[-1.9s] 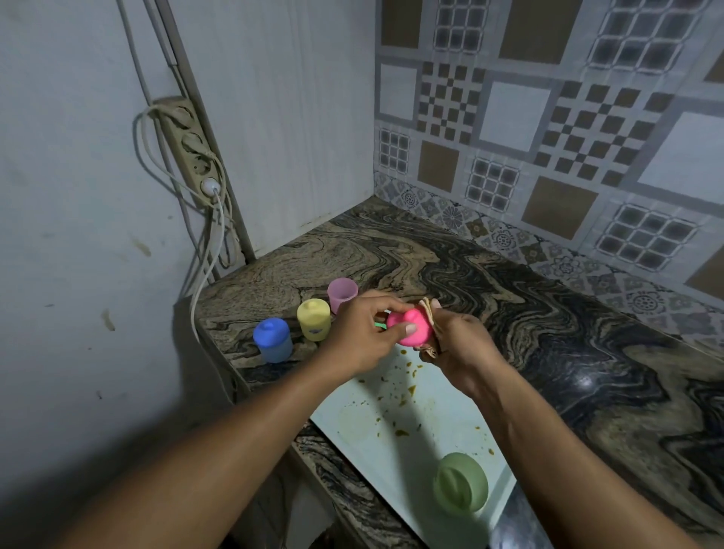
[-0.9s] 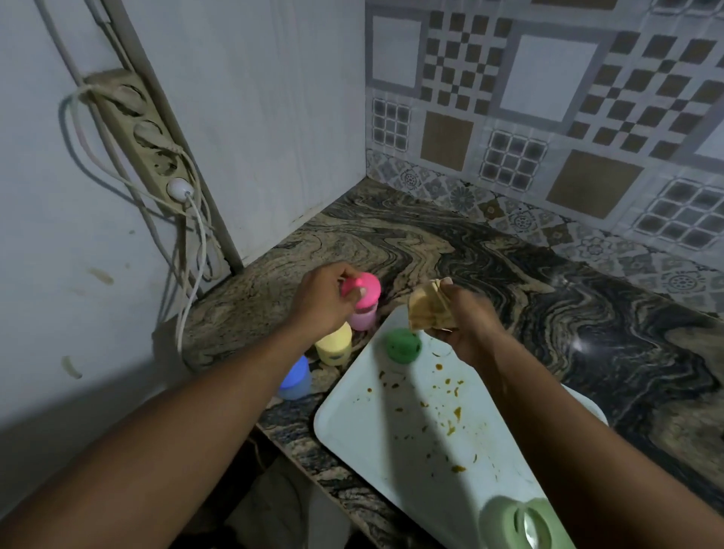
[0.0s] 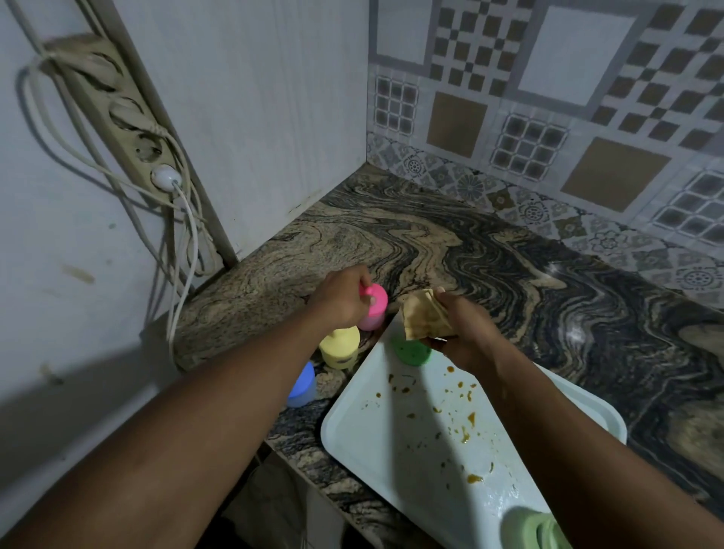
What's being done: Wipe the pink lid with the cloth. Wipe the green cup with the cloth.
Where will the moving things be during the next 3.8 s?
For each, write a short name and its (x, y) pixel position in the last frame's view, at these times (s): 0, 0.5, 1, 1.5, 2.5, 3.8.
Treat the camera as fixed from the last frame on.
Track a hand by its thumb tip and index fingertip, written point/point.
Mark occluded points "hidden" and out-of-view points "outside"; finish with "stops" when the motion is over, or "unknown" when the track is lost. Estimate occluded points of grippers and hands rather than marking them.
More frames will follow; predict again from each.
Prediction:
yellowish folded cloth: (424, 316) (443, 327) (543, 370) (583, 431) (540, 413) (533, 414)
pale green cup: (543, 532) (543, 532) (543, 532) (550, 508) (521, 386) (505, 383)
left hand: (370, 299)/(368, 293) (376, 300)/(367, 281) (532, 423)/(502, 415) (560, 485)/(546, 483) (538, 344)/(491, 366) (522, 369)/(517, 371)
right hand: (433, 291)/(425, 297) (452, 303)/(440, 307) (556, 343)/(542, 348) (594, 400)/(579, 411) (549, 359)/(516, 367) (540, 373)/(503, 373)

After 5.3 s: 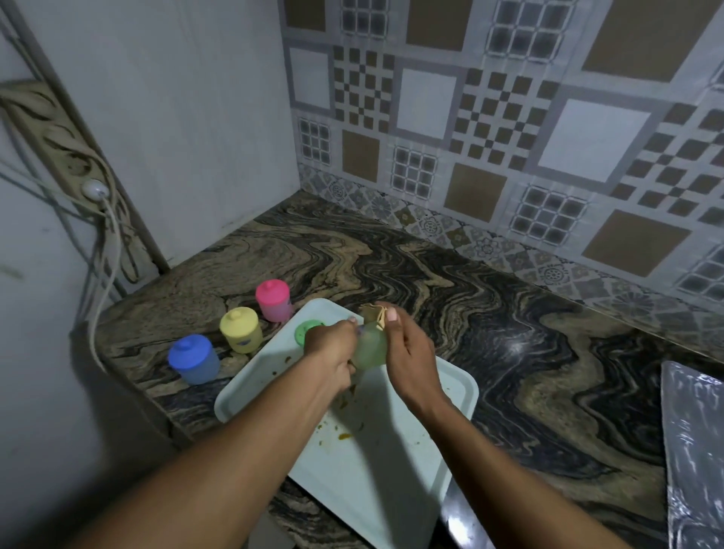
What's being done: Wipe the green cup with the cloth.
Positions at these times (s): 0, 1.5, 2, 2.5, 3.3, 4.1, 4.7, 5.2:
yellowish folded cloth: (381, 318) (392, 321) (382, 308) (397, 306) hidden hidden (366, 367) (353, 330)
pale green cup: (369, 345) (382, 344) (367, 320) (378, 320) (369, 335) (370, 325) (367, 341) (364, 329)
left hand: (358, 320)/(361, 329) (370, 315)/(377, 324) (347, 301)/(354, 318) (357, 287)/(360, 307) (363, 312)/(355, 320) (362, 289)/(353, 310) (358, 309)/(350, 315) (367, 305)/(354, 310)
right hand: (393, 310)/(373, 309) (394, 318)/(374, 321) (394, 307)/(381, 292) (403, 304)/(382, 299) (385, 298)/(370, 319) (386, 290)/(368, 310) (376, 304)/(357, 325) (383, 292)/(363, 317)

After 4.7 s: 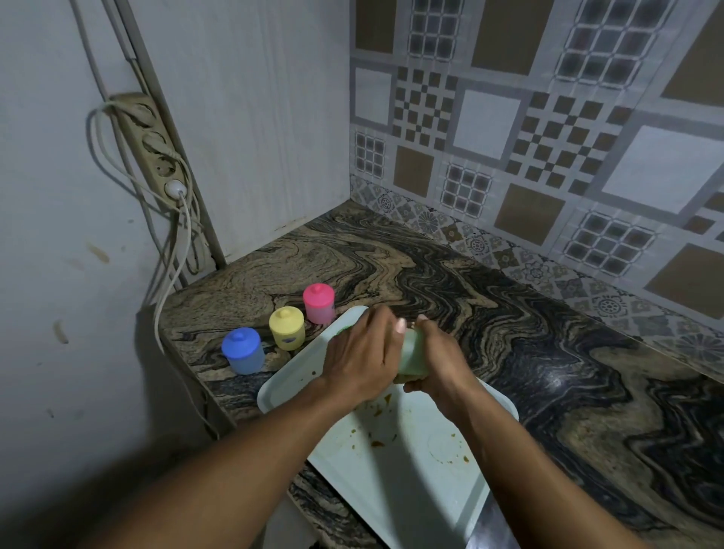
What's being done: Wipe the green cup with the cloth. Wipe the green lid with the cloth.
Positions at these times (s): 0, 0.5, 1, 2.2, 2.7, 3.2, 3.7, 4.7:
yellowish folded cloth: (407, 378) (399, 339) (390, 296) (380, 285) (380, 298) (386, 303) (394, 319) (394, 294)
pale green cup: (412, 352) (409, 341) (373, 311) (333, 256) (329, 275) (335, 271) (322, 262) (322, 262)
green lid: (347, 335) (347, 335) (347, 335) (347, 335) (347, 335) (347, 335) (351, 339) (376, 301)
left hand: (407, 319)/(396, 325) (415, 317)/(400, 320) (357, 285)/(382, 325) (347, 279)/(347, 252) (340, 301)/(344, 270) (350, 300)/(351, 268) (359, 328)/(347, 317) (370, 292)/(369, 291)
right hand: (422, 317)/(402, 335) (432, 306)/(409, 328) (383, 311)/(392, 277) (388, 259)/(370, 271) (387, 274)/(371, 288) (397, 277)/(375, 289) (408, 304)/(396, 310) (387, 290)/(388, 299)

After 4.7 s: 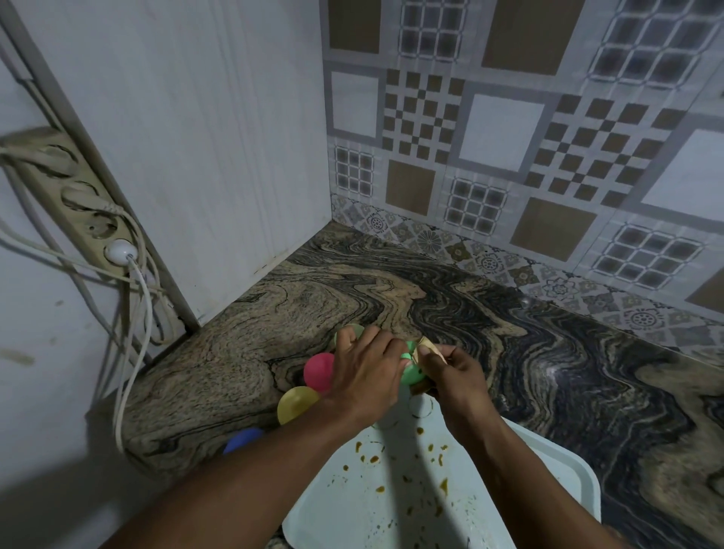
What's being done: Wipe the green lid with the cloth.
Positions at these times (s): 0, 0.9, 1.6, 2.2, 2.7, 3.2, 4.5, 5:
yellowish folded cloth: (429, 351) (430, 376) (430, 367) (431, 345) (419, 326) (418, 320) (421, 327) (420, 320)
green lid: (411, 364) (414, 394) (415, 387) (416, 356) (410, 350) (408, 343) stops
left hand: (406, 358)/(400, 353) (416, 319)/(406, 353) (384, 301)/(387, 319) (398, 277)/(410, 316) (382, 277)/(401, 311) (375, 275)/(397, 303) (387, 284)/(409, 315) (367, 281)/(394, 308)
right hand: (421, 348)/(420, 356) (418, 370)/(407, 368) (429, 360)/(424, 360) (430, 338)/(426, 338) (420, 321)/(409, 329) (419, 319)/(411, 330) (427, 323)/(419, 331) (426, 322)/(419, 331)

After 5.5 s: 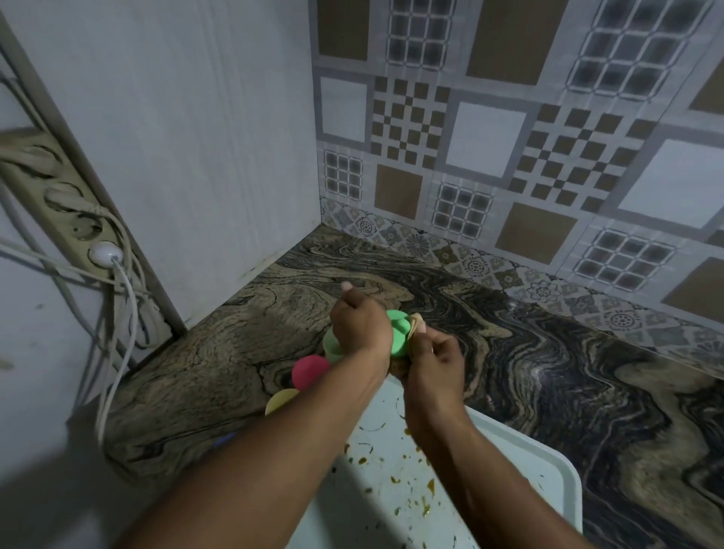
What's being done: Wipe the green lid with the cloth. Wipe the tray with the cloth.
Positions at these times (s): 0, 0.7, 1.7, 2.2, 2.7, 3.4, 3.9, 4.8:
yellowish folded cloth: (416, 326) (427, 326) (399, 357) (392, 363) (389, 363) (403, 409) (379, 438) (298, 543)
green lid: (398, 332) (407, 335) (347, 334) (348, 341) (347, 341) (347, 336) (339, 343) (339, 343)
left hand: (343, 283)/(371, 300) (390, 296)/(392, 309) (346, 329)/(345, 322) (348, 337)/(347, 329) (344, 339)/(341, 333) (351, 340)/(350, 323) (306, 462)/(300, 457) (268, 547)/(276, 505)
right hand: (413, 324)/(401, 334) (434, 321)/(429, 327) (402, 355)/(392, 360) (397, 349)/(394, 353) (393, 360)/(385, 357) (391, 403)/(394, 399) (390, 440)/(377, 433) outside/(296, 545)

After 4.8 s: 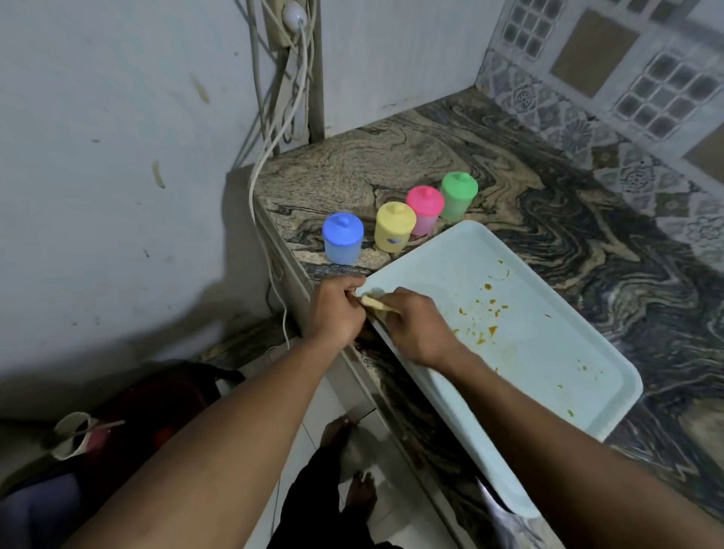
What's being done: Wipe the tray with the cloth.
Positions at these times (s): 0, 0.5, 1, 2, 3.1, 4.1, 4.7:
yellowish folded cloth: (377, 304) (462, 258) (521, 254) (527, 294) (445, 396) (538, 379) (474, 409)
left hand: (351, 302)/(363, 283) (376, 306)/(367, 275) (388, 309)/(378, 279) (402, 303)/(397, 264) (398, 303)/(397, 263) (462, 326)/(457, 285) (461, 325)/(456, 286)
right hand: (385, 313)/(373, 307) (478, 285)/(474, 271) (538, 273)/(525, 269) (547, 311)/(534, 300) (459, 407)/(435, 402) (552, 382)/(531, 363) (486, 430)/(479, 407)

